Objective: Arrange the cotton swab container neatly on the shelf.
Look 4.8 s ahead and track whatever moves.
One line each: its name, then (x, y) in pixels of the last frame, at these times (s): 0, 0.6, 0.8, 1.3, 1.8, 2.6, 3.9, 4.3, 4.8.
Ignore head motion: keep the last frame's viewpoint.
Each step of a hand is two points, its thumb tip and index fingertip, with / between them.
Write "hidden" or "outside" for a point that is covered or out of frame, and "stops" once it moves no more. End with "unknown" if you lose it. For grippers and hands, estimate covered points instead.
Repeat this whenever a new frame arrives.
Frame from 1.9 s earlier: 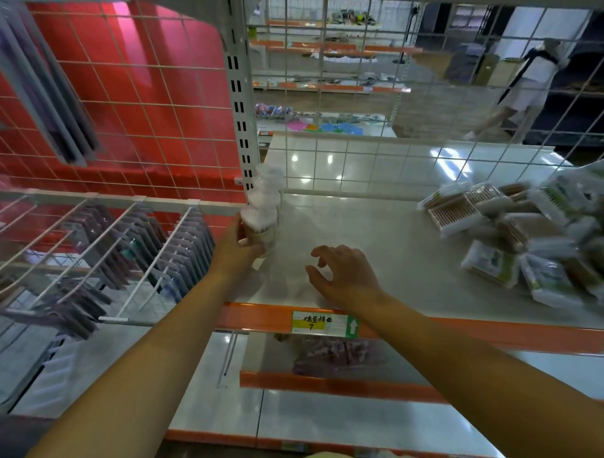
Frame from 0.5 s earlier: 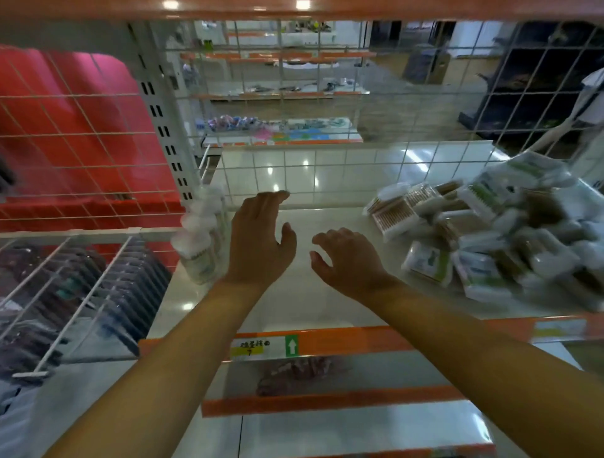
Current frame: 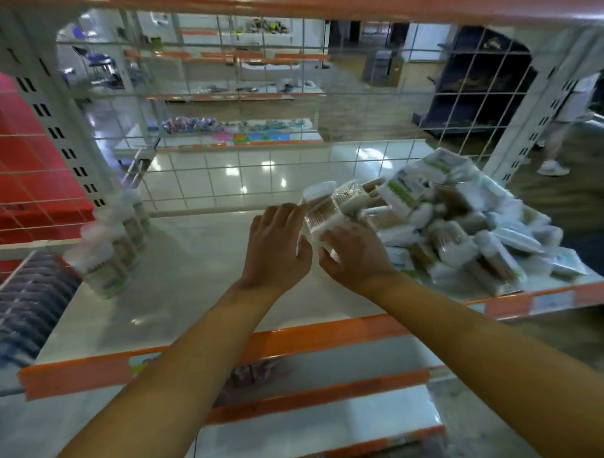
round cotton swab container: hidden hidden hidden (457, 240) (457, 240) (442, 228) (392, 220) (358, 216) (265, 256)
green-labelled bag of cotton swabs: (499, 260) (499, 260) (499, 258) (499, 253) (495, 253) (465, 262) (474, 264) stops
left hand: (304, 238)/(307, 206) (415, 242)/(410, 215) (440, 247)/(441, 215) (464, 267)/(462, 233) (465, 264)/(459, 225) (465, 241)/(433, 211) (410, 211)/(385, 220) (384, 203)/(351, 212) (278, 246)/(264, 244)
right hand: (320, 248)/(326, 243) (420, 235)/(415, 218) (461, 230)/(455, 224) (500, 243)/(492, 226) (496, 244)/(489, 229) (479, 266)/(471, 258) (403, 254)/(403, 226) (358, 244)/(373, 215) (286, 276)/(292, 230)

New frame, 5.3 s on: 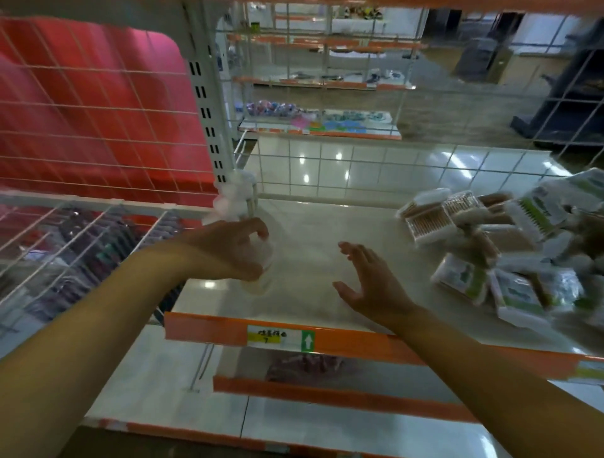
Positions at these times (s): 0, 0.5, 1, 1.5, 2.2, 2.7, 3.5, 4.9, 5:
round cotton swab container: (256, 263) (219, 277) (218, 271) (216, 262) (217, 259) stops
left hand: (266, 269)/(272, 237) (217, 282)/(239, 239) (213, 272)/(230, 237) (210, 257)/(223, 237) (208, 255)/(217, 233) (270, 247)/(281, 230) (416, 278)/(398, 261) (561, 278)/(537, 274) (563, 279)/(540, 271)
right hand: (332, 284)/(338, 244) (295, 279)/(302, 243) (293, 275)/(299, 239) (298, 273)/(302, 240) (305, 269)/(313, 238) (319, 273)/(322, 245) (443, 282)/(449, 261) (546, 245)/(571, 221) (545, 245)/(573, 217)

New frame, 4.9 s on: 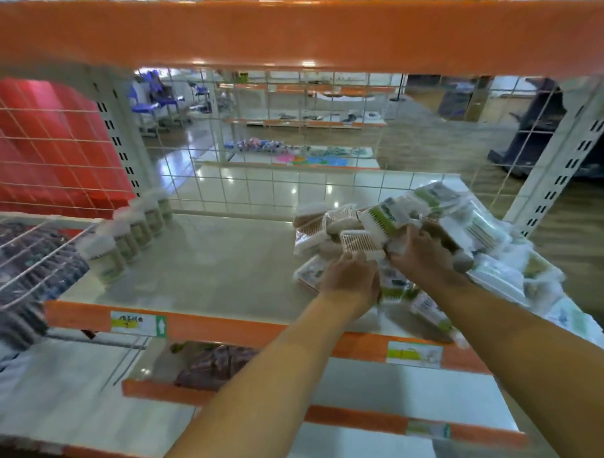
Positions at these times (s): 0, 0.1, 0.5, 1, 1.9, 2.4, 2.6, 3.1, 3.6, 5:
heart-shaped cotton swab container: (397, 246) (396, 244) (395, 244) (408, 242) (371, 229) (278, 253) (225, 256) (118, 274) (97, 276) (92, 274)
left hand: (376, 270)/(369, 269) (378, 271)/(372, 267) (372, 275)/(372, 264) (384, 264)/(389, 248) (361, 249)/(359, 230) (275, 279)/(270, 238) (231, 270)/(217, 243) (128, 279)/(95, 255) (107, 277)/(73, 264) (99, 274)/(63, 245)
right hand: (387, 246)/(411, 226) (387, 247)/(412, 222) (385, 253)/(406, 231) (393, 249)/(415, 224) (353, 233)/(372, 195) (254, 266)/(264, 211) (220, 247)/(228, 208) (197, 282)/(205, 255) (189, 296)/(204, 274) (188, 296)/(204, 274)

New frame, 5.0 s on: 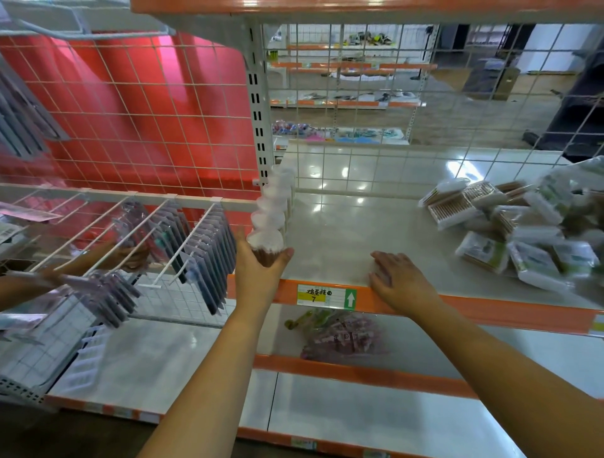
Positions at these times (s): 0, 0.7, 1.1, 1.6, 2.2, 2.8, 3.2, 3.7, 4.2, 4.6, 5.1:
left hand: (293, 247)/(250, 218) (289, 242)/(247, 216) (288, 242)/(245, 217) (288, 240)/(240, 215) (351, 234)/(344, 211) (440, 269)/(435, 238) (545, 242)/(535, 217) outside outside/(592, 211) outside/(593, 220) outside
right hand: (368, 269)/(371, 248) (368, 270)/(370, 249) (368, 269)/(370, 249) (368, 268)/(370, 249) (378, 256)/(378, 236) (470, 259)/(467, 250) (568, 256)/(560, 256) outside outside outside outside

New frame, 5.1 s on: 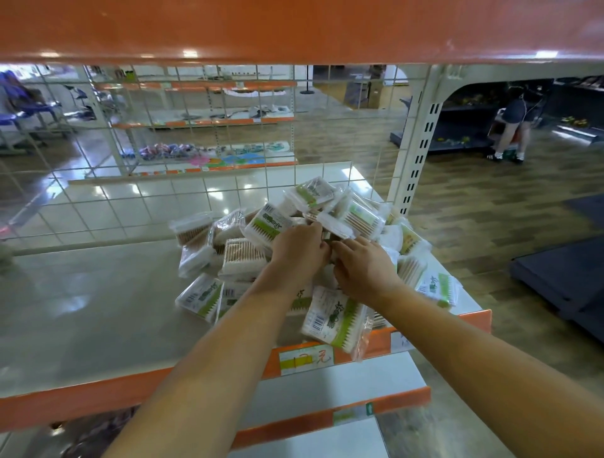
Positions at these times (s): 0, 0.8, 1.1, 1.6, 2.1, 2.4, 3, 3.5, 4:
round cotton swab container with yellow label: hidden (298, 263) (290, 257) (288, 254) (237, 248) (160, 244) (7, 262) outside outside
left hand: (323, 233)/(315, 224) (311, 245)/(308, 244) (304, 237)/(305, 237) (295, 221)/(294, 231) (234, 195)/(226, 212) (150, 198)/(151, 211) outside outside outside
right hand: (336, 258)/(334, 259) (324, 276)/(311, 240) (318, 277)/(308, 237) (288, 275)/(305, 239) (238, 267)/(257, 231) (168, 261)/(195, 231) (32, 279)/(75, 249) (13, 270)/(57, 246) (14, 268)/(55, 245)

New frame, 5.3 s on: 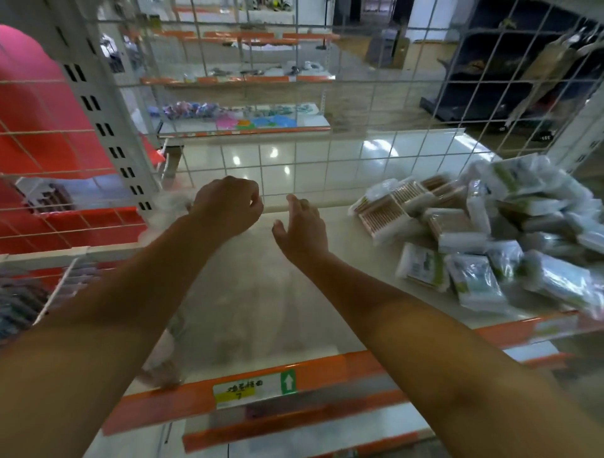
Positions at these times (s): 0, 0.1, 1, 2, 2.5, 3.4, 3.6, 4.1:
clear cotton swab container: hidden hidden hidden (599, 204) (592, 207) outside outside outside
left hand: (260, 191)/(253, 196) (277, 192)/(270, 197) (490, 187)/(479, 187) (544, 220)/(532, 222) (528, 206)/(516, 215) (539, 214)/(524, 224) (543, 218)/(529, 228) (558, 209)/(545, 220)
right hand: (278, 218)/(290, 193) (294, 215)/(304, 189) (505, 191)/(487, 173) (587, 209)/(603, 193) (570, 205)/(578, 202) outside outside outside

